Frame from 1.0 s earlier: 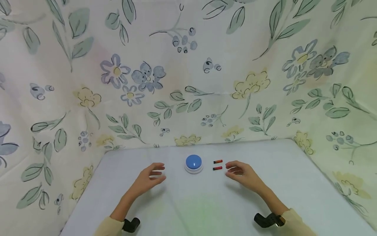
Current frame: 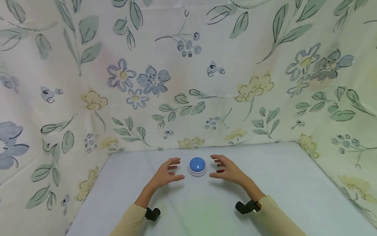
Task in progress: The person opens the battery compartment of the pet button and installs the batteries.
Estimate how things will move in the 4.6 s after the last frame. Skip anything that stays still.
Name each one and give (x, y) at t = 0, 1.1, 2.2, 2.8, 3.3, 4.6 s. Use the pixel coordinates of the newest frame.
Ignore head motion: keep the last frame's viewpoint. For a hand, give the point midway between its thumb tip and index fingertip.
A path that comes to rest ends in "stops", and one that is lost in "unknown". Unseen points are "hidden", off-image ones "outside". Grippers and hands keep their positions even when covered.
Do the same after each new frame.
blue and white pet button: (197, 167) (198, 166) (198, 167) (201, 169) (202, 172) (205, 171)
left hand: (181, 168) (194, 167) (194, 167) (198, 169) (202, 172) (205, 171)
right hand: (210, 166) (200, 167) (201, 168) (205, 169) (207, 172) (212, 173)

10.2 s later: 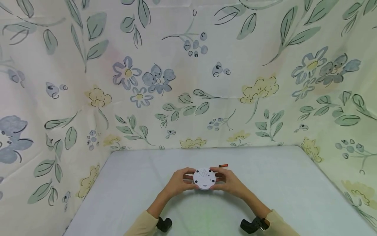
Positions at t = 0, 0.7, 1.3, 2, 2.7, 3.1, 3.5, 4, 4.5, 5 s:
white battery cover: (204, 182) (205, 183) (207, 183) (208, 182) (209, 182) (209, 181) (211, 181) (211, 180) (216, 177) (225, 178)
left hand: (197, 181) (198, 180) (201, 180) (203, 178) (204, 177) (206, 177) (207, 177) (206, 177) (205, 177) (202, 178)
right hand: (210, 179) (208, 178) (206, 180) (206, 180) (207, 179) (207, 178) (208, 179) (209, 179) (208, 182) (217, 179)

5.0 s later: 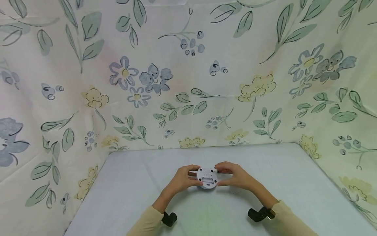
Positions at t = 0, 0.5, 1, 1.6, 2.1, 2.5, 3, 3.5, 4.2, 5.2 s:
white battery cover: (224, 176) (234, 179) (234, 189) (234, 187) (234, 186) (238, 184) (240, 180) (242, 182) (243, 186) (242, 186)
right hand: (216, 178) (227, 182) (231, 188) (231, 190) (233, 188) (238, 185) (240, 182) (243, 184) (244, 187) (235, 167)

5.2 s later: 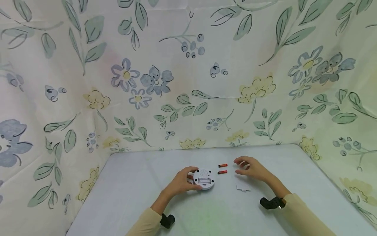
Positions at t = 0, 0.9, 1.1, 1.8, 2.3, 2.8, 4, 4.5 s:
orange and black battery: (223, 165) (223, 165) (223, 165) (225, 162) (227, 164) (225, 169) (213, 176) (211, 178)
right hand: (235, 168) (224, 163) (225, 166) (227, 166) (229, 167) (228, 172) (217, 177) (213, 179)

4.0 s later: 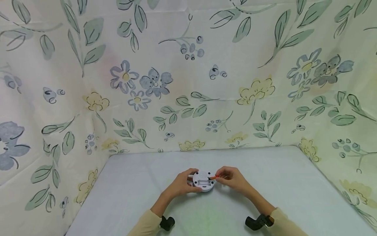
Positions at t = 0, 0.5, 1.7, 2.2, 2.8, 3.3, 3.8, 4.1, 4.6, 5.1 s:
orange and black battery: (213, 178) (210, 180) (206, 182) (205, 182) (204, 182) stops
right hand: (216, 179) (212, 181) (211, 176) (209, 177) (209, 178) (208, 177) (219, 171) (223, 172) (227, 172) (227, 172)

